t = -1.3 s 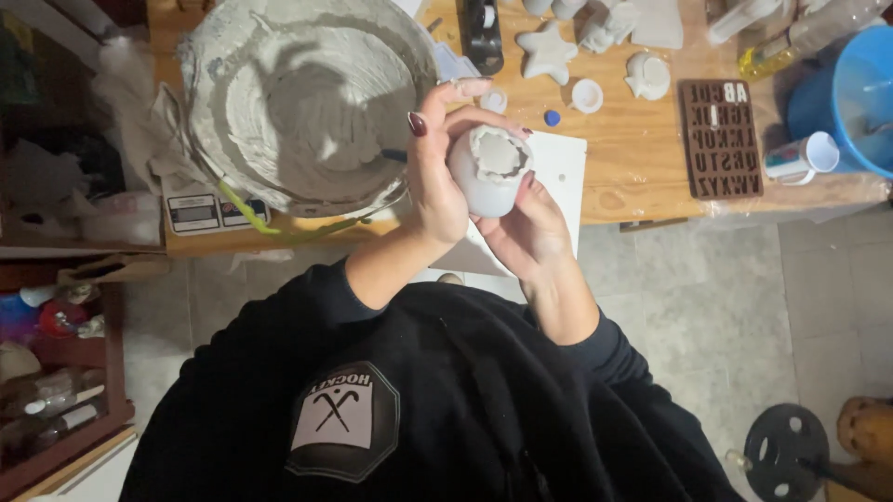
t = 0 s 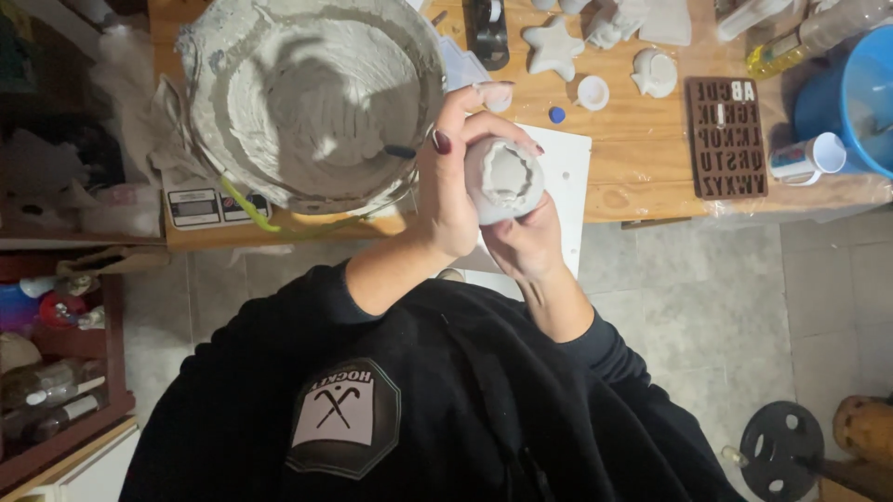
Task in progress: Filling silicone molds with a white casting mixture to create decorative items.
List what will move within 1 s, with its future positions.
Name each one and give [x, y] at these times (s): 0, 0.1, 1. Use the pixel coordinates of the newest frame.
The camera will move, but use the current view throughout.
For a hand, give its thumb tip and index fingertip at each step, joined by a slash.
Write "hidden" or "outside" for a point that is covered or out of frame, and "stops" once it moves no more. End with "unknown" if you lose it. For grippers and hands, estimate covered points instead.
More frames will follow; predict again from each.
left hand: [447, 143]/[506, 98] [447, 141]/[499, 95] [446, 117]/[512, 91]
right hand: [497, 226]/[492, 169] [493, 230]/[493, 161] [535, 226]/[490, 158]

